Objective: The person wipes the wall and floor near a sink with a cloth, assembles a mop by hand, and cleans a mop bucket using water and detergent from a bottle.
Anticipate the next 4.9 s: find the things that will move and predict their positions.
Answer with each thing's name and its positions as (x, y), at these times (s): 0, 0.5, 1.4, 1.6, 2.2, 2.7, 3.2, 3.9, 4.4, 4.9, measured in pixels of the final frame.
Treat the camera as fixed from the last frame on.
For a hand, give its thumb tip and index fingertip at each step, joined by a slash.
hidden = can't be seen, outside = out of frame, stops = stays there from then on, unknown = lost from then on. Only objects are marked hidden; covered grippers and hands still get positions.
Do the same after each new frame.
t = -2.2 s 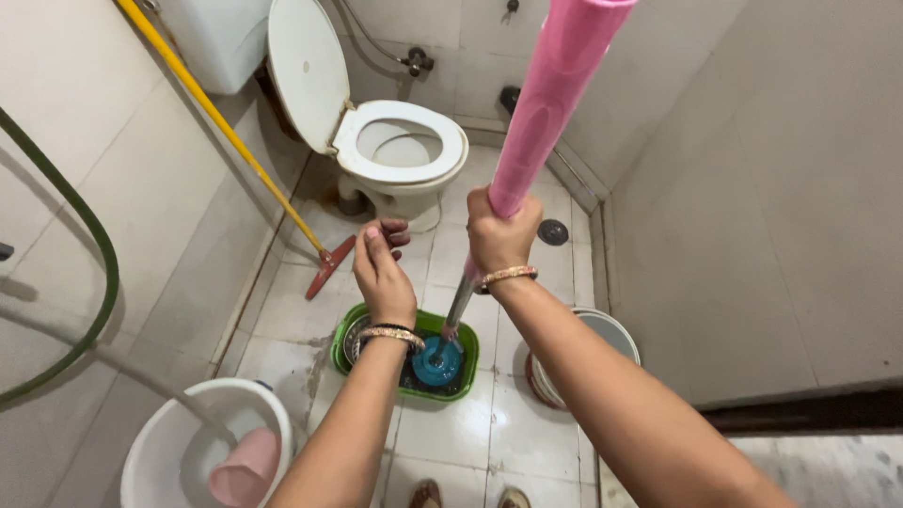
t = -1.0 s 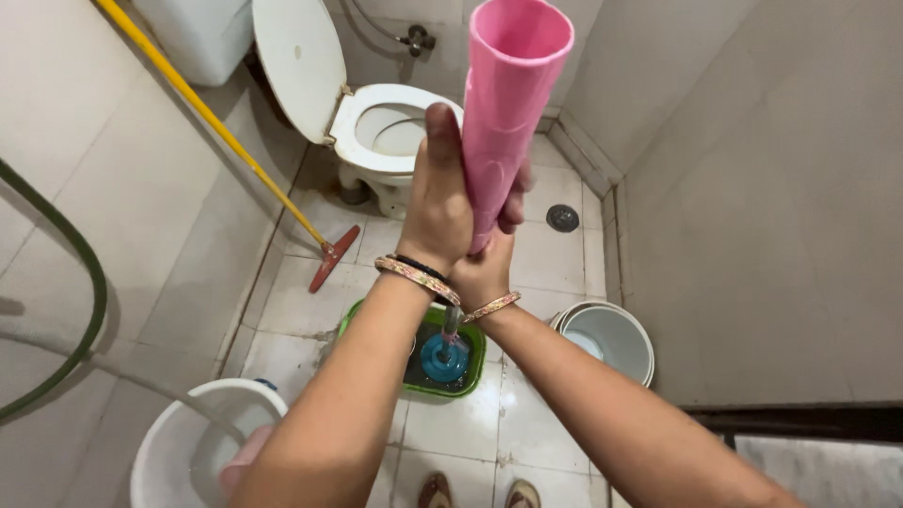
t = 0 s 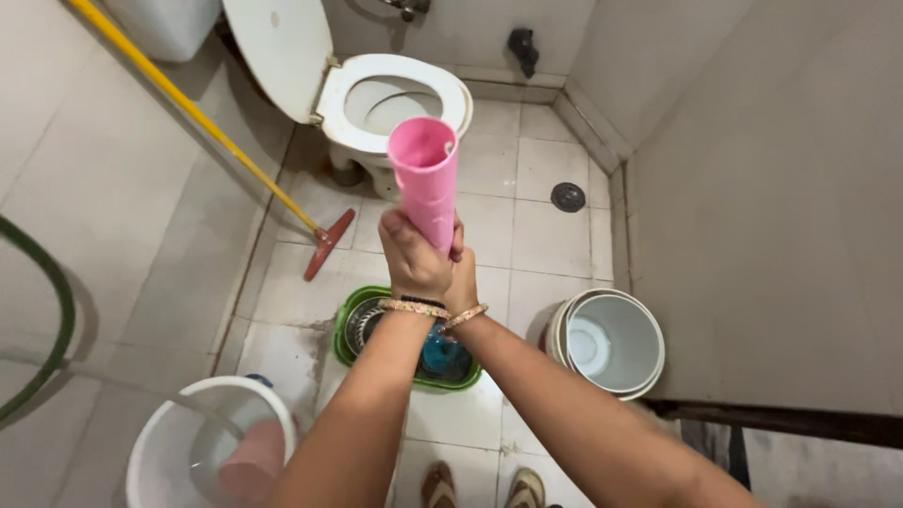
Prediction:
spin mop with pink handle and blue head: (442, 247) (431, 261) (502, 237) (527, 240) (533, 252) (499, 265) (510, 270) (489, 228) (482, 222) (489, 244)
left hand: (386, 222)/(452, 237) (380, 222)/(431, 238) (335, 231)/(343, 221) (355, 240)/(363, 231) (377, 233)/(378, 222) (368, 235)/(371, 226) (419, 186)/(439, 143) (511, 226)/(520, 198) (499, 222)/(507, 179) (386, 189)/(405, 175)
right hand: (418, 254)/(423, 258) (403, 253)/(414, 243) (489, 192)/(490, 212) (523, 183)/(522, 202) (523, 194)/(523, 218) (480, 219)/(484, 246) (485, 234)/(491, 254) (453, 240)/(461, 234) (443, 252)/(446, 254) (469, 197)/(473, 210)

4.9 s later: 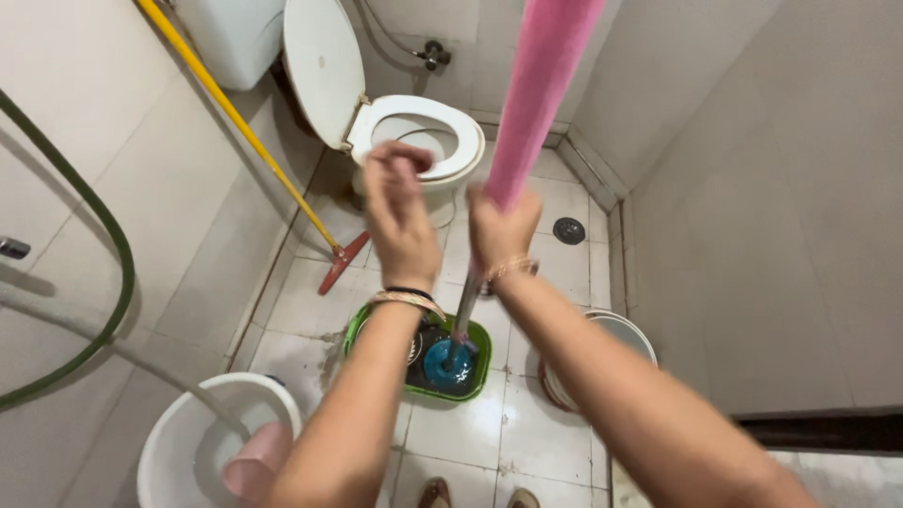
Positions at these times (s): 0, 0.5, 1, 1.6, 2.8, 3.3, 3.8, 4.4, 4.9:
spin mop with pink handle and blue head: (490, 229) (491, 239) (498, 226) (497, 248) (488, 227) (477, 151) (416, 64) (353, 63) (345, 153)
left hand: (404, 160)/(418, 155) (361, 196)/(374, 187) (373, 209)/(386, 202) (378, 218)/(392, 210) (365, 219)/(380, 211) (490, 212)/(472, 189) (436, 111)/(418, 97) (378, 95)/(357, 79) (362, 170)/(349, 152)
right hand: (472, 186)/(476, 199) (484, 186)/(486, 201) (501, 143)/(504, 171) (489, 200)/(490, 220) (481, 152)/(484, 172) outside outside outside (298, 115)/(314, 68)

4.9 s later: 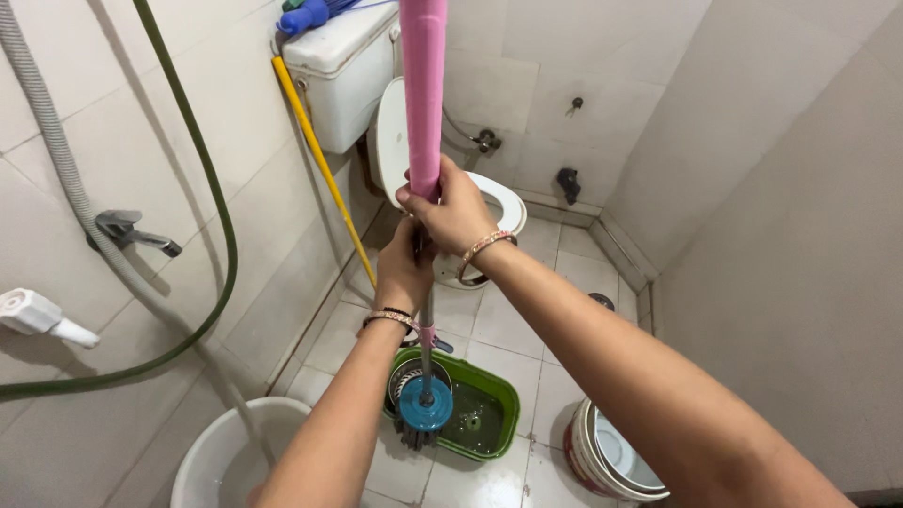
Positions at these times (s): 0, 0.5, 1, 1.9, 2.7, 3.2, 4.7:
spin mop with pink handle and blue head: (425, 226) (437, 180) (440, 196) (441, 248) (439, 248) (408, 187) (433, 210)
left hand: (434, 240)/(426, 226) (450, 197)/(435, 183) (456, 209)/(438, 196) (452, 269)/(434, 234) (389, 109)/(407, 105) (446, 58)/(426, 70) (471, 150)/(406, 114)
right hand: (399, 194)/(414, 162) (412, 131)/(429, 115) (418, 148)/(431, 133) (422, 224)/(429, 210) (406, 192)/(422, 190) (388, 178)/(393, 176) (416, 213)/(421, 226)

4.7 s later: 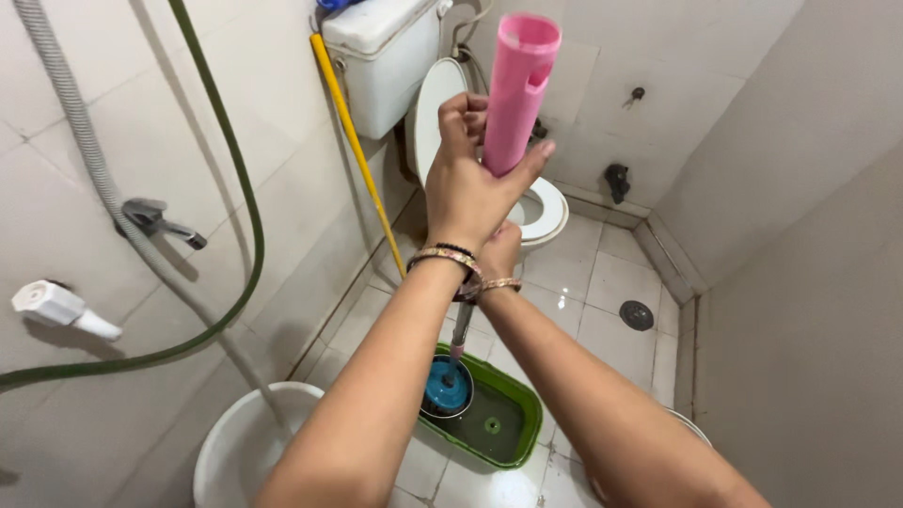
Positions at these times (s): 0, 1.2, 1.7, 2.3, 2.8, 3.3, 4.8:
spin mop with pink handle and blue head: (487, 212) (461, 222) (466, 212) (481, 201) (480, 208) (453, 220) (467, 341)
left hand: (551, 150)/(477, 101) (497, 143)/(421, 70) (540, 117)/(477, 61) (536, 102)/(509, 90) (536, 101)/(506, 74) (498, 108)/(473, 100) (495, 331)/(489, 308)
right hand: (462, 210)/(465, 224) (443, 164)/(445, 185) (442, 189)/(444, 201) (416, 249)/(425, 254) (418, 239)/(423, 239) (429, 212)/(436, 209) (438, 282)/(442, 269)

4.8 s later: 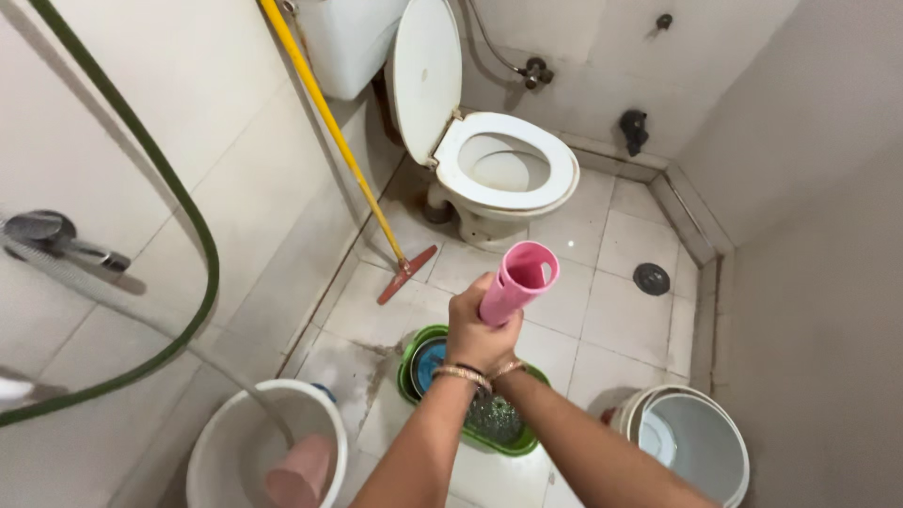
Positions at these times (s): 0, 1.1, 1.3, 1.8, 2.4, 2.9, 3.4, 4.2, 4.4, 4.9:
spin mop with pink handle and blue head: (488, 317) (456, 237) (443, 252) (457, 326) (489, 263) (544, 255) (658, 203) (848, 441) outside outside
left hand: (520, 307)/(513, 282) (498, 187)/(484, 180) (481, 210)/(471, 211) (486, 302)/(475, 286) (488, 324)/(457, 260) (522, 324)/(527, 303) (708, 281)/(700, 240) outside outside outside
right hand: (455, 254)/(456, 236) (443, 232)/(450, 216) (436, 250)/(447, 231) (446, 297)/(459, 273) (486, 239)/(483, 246) (597, 224)/(596, 230) (581, 345)/(616, 300) outside outside outside

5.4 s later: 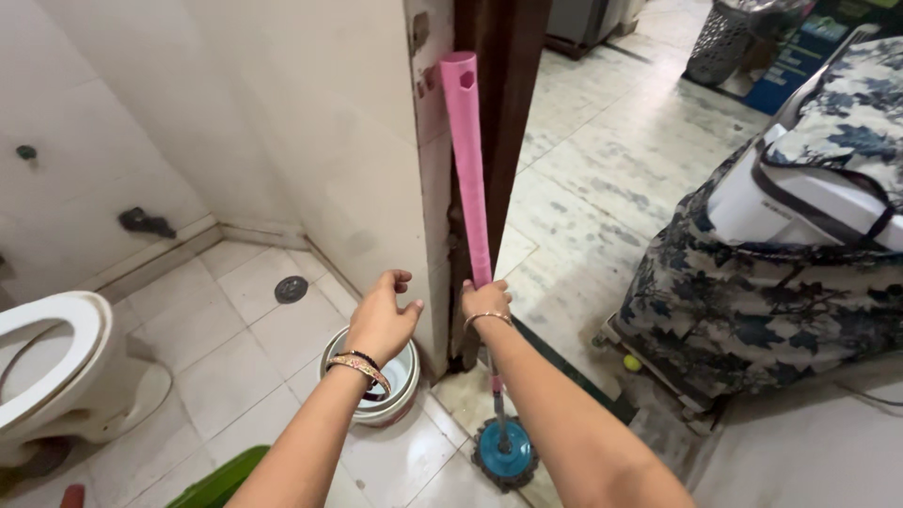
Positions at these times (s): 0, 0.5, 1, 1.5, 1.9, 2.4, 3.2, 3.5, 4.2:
spin mop with pink handle and blue head: (484, 289) (484, 302) (384, 323) (384, 323) (384, 323) (384, 323) (384, 323) hidden hidden
green mop bucket with steel spinner: (223, 483) (223, 483) (223, 483) (223, 483) (223, 483) (223, 483) outside (262, 500) (245, 489)
left hand: (419, 305)/(404, 278) (380, 345)/(365, 319) (355, 366)/(336, 340) (298, 370)/(276, 351) (234, 431)/(214, 414) outside outside outside outside
right hand: (468, 284)/(499, 288) (450, 306)/(502, 325) (429, 298)/(495, 301) (367, 359)/(389, 335) (299, 415)/(310, 392) outside outside outside outside

